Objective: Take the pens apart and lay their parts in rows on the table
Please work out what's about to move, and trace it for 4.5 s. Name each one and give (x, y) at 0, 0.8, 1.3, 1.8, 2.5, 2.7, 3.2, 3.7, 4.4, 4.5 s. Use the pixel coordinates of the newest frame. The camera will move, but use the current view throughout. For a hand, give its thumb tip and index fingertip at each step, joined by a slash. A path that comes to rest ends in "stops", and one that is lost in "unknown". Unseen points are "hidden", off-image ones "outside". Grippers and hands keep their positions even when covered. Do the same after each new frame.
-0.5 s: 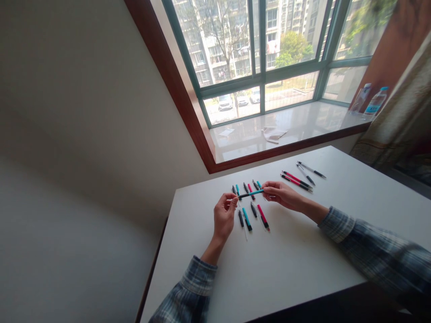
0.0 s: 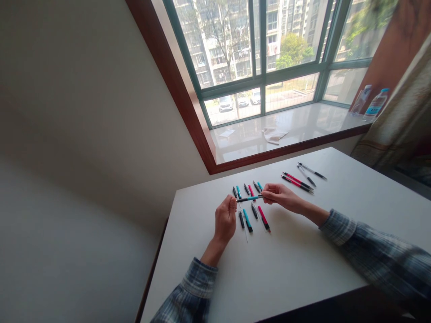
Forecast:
teal pen barrel: (255, 198) (255, 203) (260, 211) (269, 202) (266, 206) (270, 198) (270, 197) (269, 191) (255, 209) (255, 210)
black pen grip tip: (242, 200) (243, 204) (251, 211) (261, 200) (256, 205) (261, 197) (261, 197) (261, 189) (245, 202) (244, 202)
left hand: (235, 199)/(236, 210) (237, 199)/(235, 214) (244, 204)/(239, 220) (253, 209)/(250, 212) (258, 215)/(253, 214) (252, 210)/(250, 213) (253, 210)/(250, 215) (254, 209)/(250, 214) (239, 196)/(244, 194) (239, 197)/(243, 195)
right hand: (263, 193)/(266, 198) (260, 205)/(254, 204) (260, 216)/(259, 213) (257, 208)/(258, 209) (258, 215)/(254, 216) (262, 204)/(260, 203) (267, 205)/(265, 204) (262, 198)/(262, 195) (251, 204)/(247, 213) (251, 204)/(247, 215)

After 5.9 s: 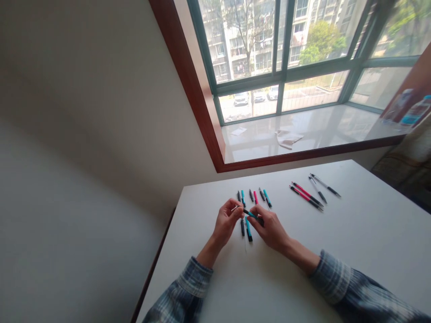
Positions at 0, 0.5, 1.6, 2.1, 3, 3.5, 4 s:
teal pen barrel: (255, 217) (253, 211) (255, 212) (267, 219) (291, 245) (275, 200) (271, 210)
black pen grip tip: (246, 212) (246, 209) (236, 204) (252, 211) (256, 217) (250, 213) (253, 212)
thin white ink refill: hidden hidden (244, 209) (253, 215) (273, 230) (269, 189) (265, 209)
left hand: (243, 208)/(241, 208) (239, 207)/(241, 207) (232, 200)/(231, 207) (247, 209)/(248, 207) (254, 213)/(257, 209) (251, 213)/(253, 210) (254, 213)/(250, 206)
right hand: (248, 217)/(251, 219) (246, 212)/(247, 212) (249, 213)/(253, 214) (255, 216)/(254, 219) (277, 236)/(272, 233) (271, 195)/(270, 199) (258, 221)/(257, 207)

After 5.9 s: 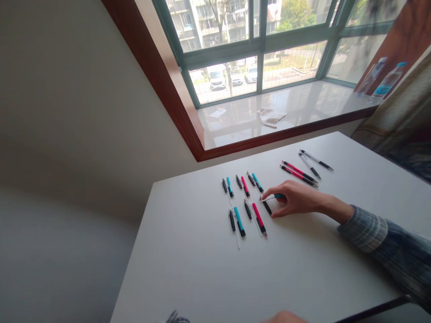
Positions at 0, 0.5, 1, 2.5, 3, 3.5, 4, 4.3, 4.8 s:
teal pen barrel: (279, 196) (280, 196) (275, 197) (275, 202) (276, 204) (278, 194) (278, 204) (281, 201) (285, 198)
thin white ink refill: (267, 198) (270, 200) (265, 200) (256, 204) (256, 206) (259, 209) (269, 213) (269, 206) (276, 214)
right hand: (273, 217)/(263, 202) (274, 217)/(271, 204) (269, 213)/(265, 202) (264, 208)/(263, 213) (261, 212)/(263, 219) (262, 206)/(265, 204) (267, 217)/(266, 216) (277, 212)/(274, 216) (281, 212)/(277, 214)

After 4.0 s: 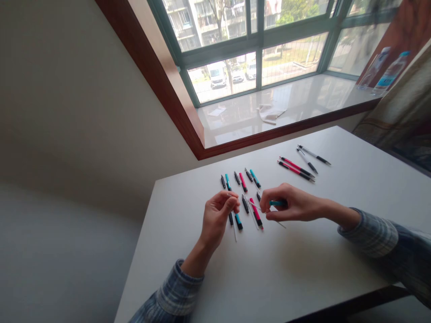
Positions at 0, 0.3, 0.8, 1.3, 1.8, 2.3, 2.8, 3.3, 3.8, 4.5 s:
teal pen barrel: (277, 204) (281, 201) (285, 197) (286, 200) (284, 200) stops
left hand: (238, 199)/(238, 200) (240, 202)/(240, 204) (244, 205)/(244, 206) (245, 205)/(245, 205) (249, 206)/(246, 208) (254, 208)/(251, 209) (255, 209)/(254, 209) stops
right hand: (267, 218)/(266, 216) (277, 212)/(274, 216) (281, 212)/(277, 214) (281, 216)/(277, 216) (277, 215)/(274, 214) (277, 213)/(273, 215) (275, 213)/(271, 215) (276, 212)/(270, 212) (278, 207)/(264, 206) (278, 206)/(273, 208)

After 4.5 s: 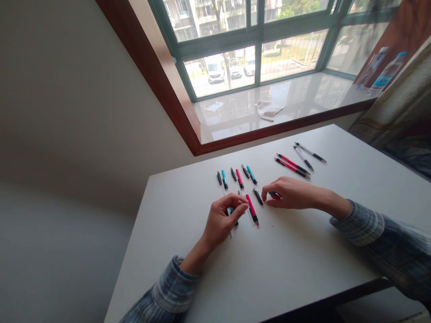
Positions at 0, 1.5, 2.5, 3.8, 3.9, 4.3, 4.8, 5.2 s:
teal pen barrel: (275, 195) (271, 209) (273, 185) (274, 188) (274, 188) (274, 188) (266, 197) (263, 211)
left hand: (249, 205)/(248, 205) (263, 217)/(264, 221) (250, 205)/(250, 205) (250, 205)/(250, 206) (250, 206)/(250, 206) (251, 206)/(251, 206) (248, 207)/(249, 198) (253, 212)/(256, 207)
right hand: (271, 202)/(266, 204) (260, 219)/(251, 214) (262, 196)/(258, 189) (265, 195)/(261, 195) (265, 195)/(261, 195) (264, 195)/(261, 196) (262, 198)/(254, 200) (262, 211)/(251, 207)

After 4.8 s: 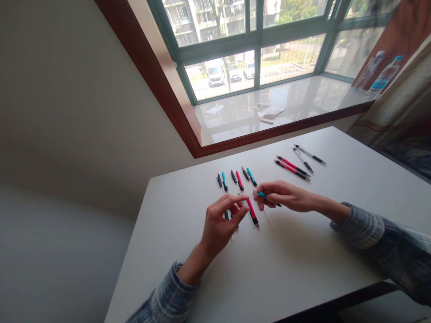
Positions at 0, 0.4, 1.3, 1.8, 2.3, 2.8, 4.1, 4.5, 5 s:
teal pen barrel: (267, 198) (265, 213) (262, 186) (273, 176) (276, 187) (273, 189) (268, 205) (272, 208) (272, 208)
small white pen clicker piece: hidden hidden (247, 200) (246, 203) (246, 204) (246, 204) (248, 202) (256, 206) (258, 207)
left hand: (249, 208)/(250, 200) (254, 214)/(258, 209) (250, 205)/(247, 202) (249, 206)/(245, 206) (250, 207)/(246, 208) (249, 207)/(245, 208) (251, 205)/(248, 206) (257, 209)/(255, 209) (259, 210)/(256, 211)
right hand: (264, 199)/(255, 202) (264, 213)/(253, 208) (270, 179)/(269, 178) (275, 179)/(277, 178) (271, 196)/(274, 193) (272, 190)/(273, 189) (268, 208)/(269, 207) (261, 212)/(260, 207) (262, 212)/(259, 208)

